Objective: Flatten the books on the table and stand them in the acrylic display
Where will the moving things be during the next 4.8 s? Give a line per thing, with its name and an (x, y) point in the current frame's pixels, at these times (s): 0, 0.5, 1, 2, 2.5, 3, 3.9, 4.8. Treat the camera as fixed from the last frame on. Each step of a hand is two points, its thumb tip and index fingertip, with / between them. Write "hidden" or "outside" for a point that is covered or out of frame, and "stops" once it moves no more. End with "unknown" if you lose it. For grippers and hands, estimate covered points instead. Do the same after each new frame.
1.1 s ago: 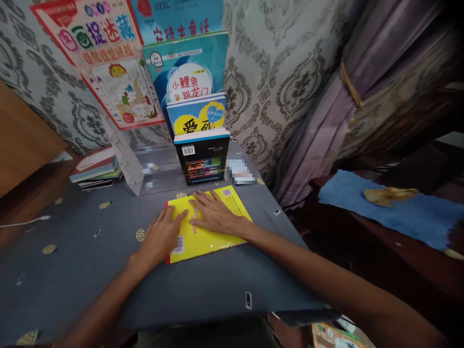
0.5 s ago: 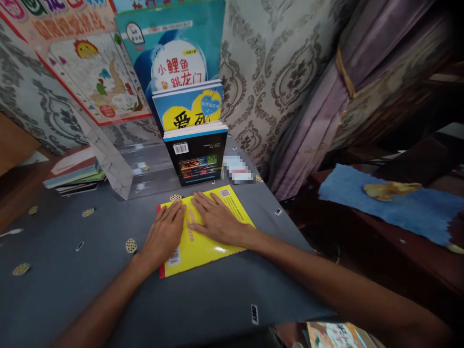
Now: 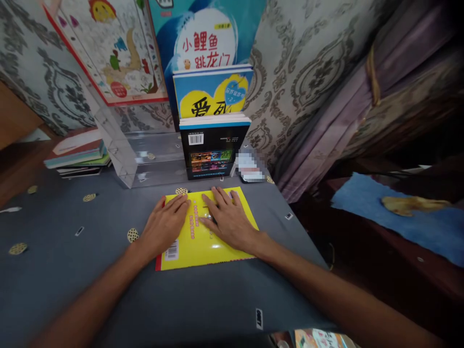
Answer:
left hand: (182, 212)/(190, 204) (185, 212)/(192, 203) (189, 213)/(193, 202) (193, 215)/(190, 204) (192, 216)/(186, 208) (189, 216)/(186, 210) (185, 215)/(184, 210) (224, 271)/(219, 236)
right hand: (199, 216)/(203, 196) (212, 215)/(214, 194) (217, 213)/(220, 194) (216, 216)/(214, 199) (217, 218)/(210, 200) (192, 223)/(187, 205) (221, 219)/(217, 200) (225, 215)/(218, 202)

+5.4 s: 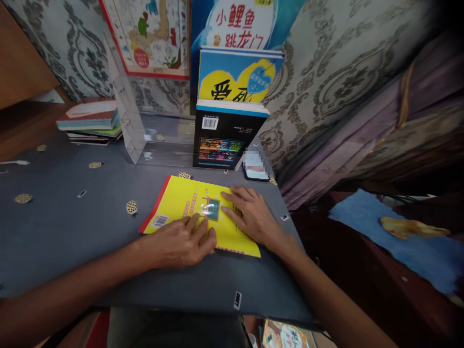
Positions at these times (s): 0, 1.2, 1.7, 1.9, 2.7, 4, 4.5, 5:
yellow math workbook: (202, 214) (198, 226) stops
left hand: (208, 246)/(211, 232) (188, 212)/(189, 197) (188, 208)/(191, 197) (187, 210)/(190, 195) (198, 209)/(201, 190) (182, 176)/(192, 178) (178, 180)/(191, 182) (179, 181)/(191, 184)
right hand: (224, 207)/(221, 195) (211, 219)/(207, 211) (167, 190)/(168, 180) (185, 195)/(185, 181) (228, 190)/(219, 182) (223, 197)/(216, 184) (166, 235)/(160, 215) (152, 297)/(142, 265)

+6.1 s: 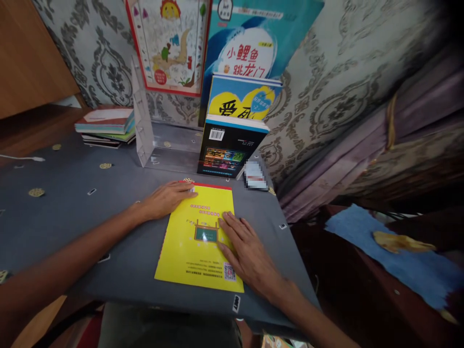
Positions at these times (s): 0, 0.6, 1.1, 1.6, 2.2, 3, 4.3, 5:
yellow math workbook: (202, 232) (195, 279) (192, 289) (217, 222) (201, 215) (198, 222) stops
left hand: (185, 199)/(195, 195) (176, 224)/(193, 223) (176, 228)/(191, 226) (150, 212)/(180, 208) (169, 182)/(182, 190) (185, 195)/(185, 188) (180, 186)/(186, 173) (216, 244)/(227, 237)
right hand: (221, 242)/(214, 221) (234, 332)/(212, 281) (238, 300)/(216, 289) (263, 232)/(252, 246) (238, 194)/(238, 203) (219, 201)/(227, 212) (218, 192)/(214, 185) (218, 192)/(213, 181)

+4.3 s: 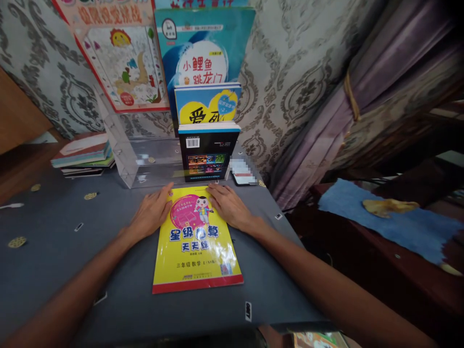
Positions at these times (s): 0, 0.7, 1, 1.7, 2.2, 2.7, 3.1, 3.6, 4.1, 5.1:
yellow math workbook: (196, 235) (196, 235) (196, 235) (196, 235) (196, 235) (189, 235) (184, 232) (179, 232) (176, 233) (177, 247)
left hand: (170, 200)/(174, 186) (216, 254)/(226, 243) (220, 289)/(243, 285) (220, 282)/(231, 275) (171, 219)/(166, 205) (169, 215)/(168, 209) (162, 210)/(162, 199) (154, 205)/(155, 198) (156, 206)/(158, 203) (166, 217)/(169, 207)
right hand: (210, 198)/(204, 191) (210, 198)/(203, 188) (208, 199)/(204, 189) (216, 232)/(211, 216) (220, 248)/(214, 229) (221, 247)/(215, 228) (211, 217)/(212, 199) (205, 214)/(204, 201) (205, 215)/(198, 209) (202, 227)/(195, 221)

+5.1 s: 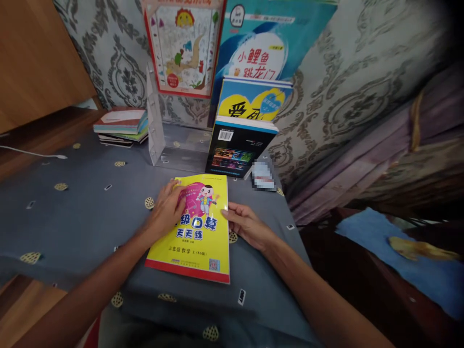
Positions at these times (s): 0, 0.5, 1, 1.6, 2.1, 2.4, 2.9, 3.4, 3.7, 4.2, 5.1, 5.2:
left hand: (185, 197)/(188, 190) (194, 206)/(196, 195) (196, 208)/(208, 198) (202, 254)/(229, 257) (210, 261)/(223, 256) (205, 237)/(216, 231) (212, 200)/(214, 193) (212, 205)/(219, 196) (212, 202)/(217, 192) (215, 208)/(215, 190) (217, 206)/(216, 200) (216, 205)/(216, 199)
right hand: (220, 214)/(211, 208) (219, 216)/(217, 211) (224, 207)/(216, 194) (221, 208)/(214, 196) (221, 237)/(218, 213) (222, 243)/(218, 219) (223, 192)/(218, 182) (223, 190)/(223, 191) (220, 191)/(220, 192) (223, 186)/(223, 191) (213, 197)/(212, 195) (216, 194)/(213, 197)

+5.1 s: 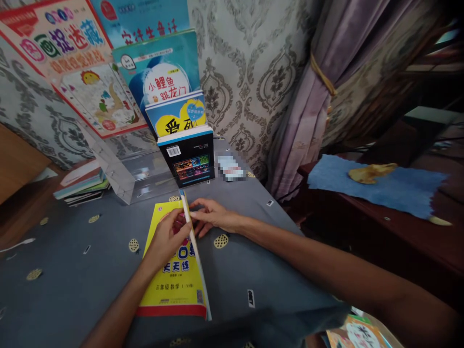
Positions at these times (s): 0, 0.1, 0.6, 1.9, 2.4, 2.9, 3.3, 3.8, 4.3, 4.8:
yellow math workbook: (175, 257) (172, 256) (174, 257) (177, 248) (177, 248) (177, 252) (175, 250) (175, 250) (173, 255) (158, 274)
left hand: (192, 221)/(192, 213) (190, 220)/(192, 213) (190, 220)/(195, 213) (203, 307)/(206, 279) (206, 299)/(207, 285) (202, 300)/(210, 286) (185, 284)/(194, 272) (157, 245)/(152, 229) unknown
right hand: (186, 213)/(188, 210) (187, 209)/(188, 212) (188, 201)/(185, 212) (198, 209)/(192, 204) (201, 248)/(189, 243) (219, 279)/(205, 275) (218, 292)/(208, 295) (179, 253)/(182, 227) (177, 247)/(179, 222) (171, 239)/(168, 232)

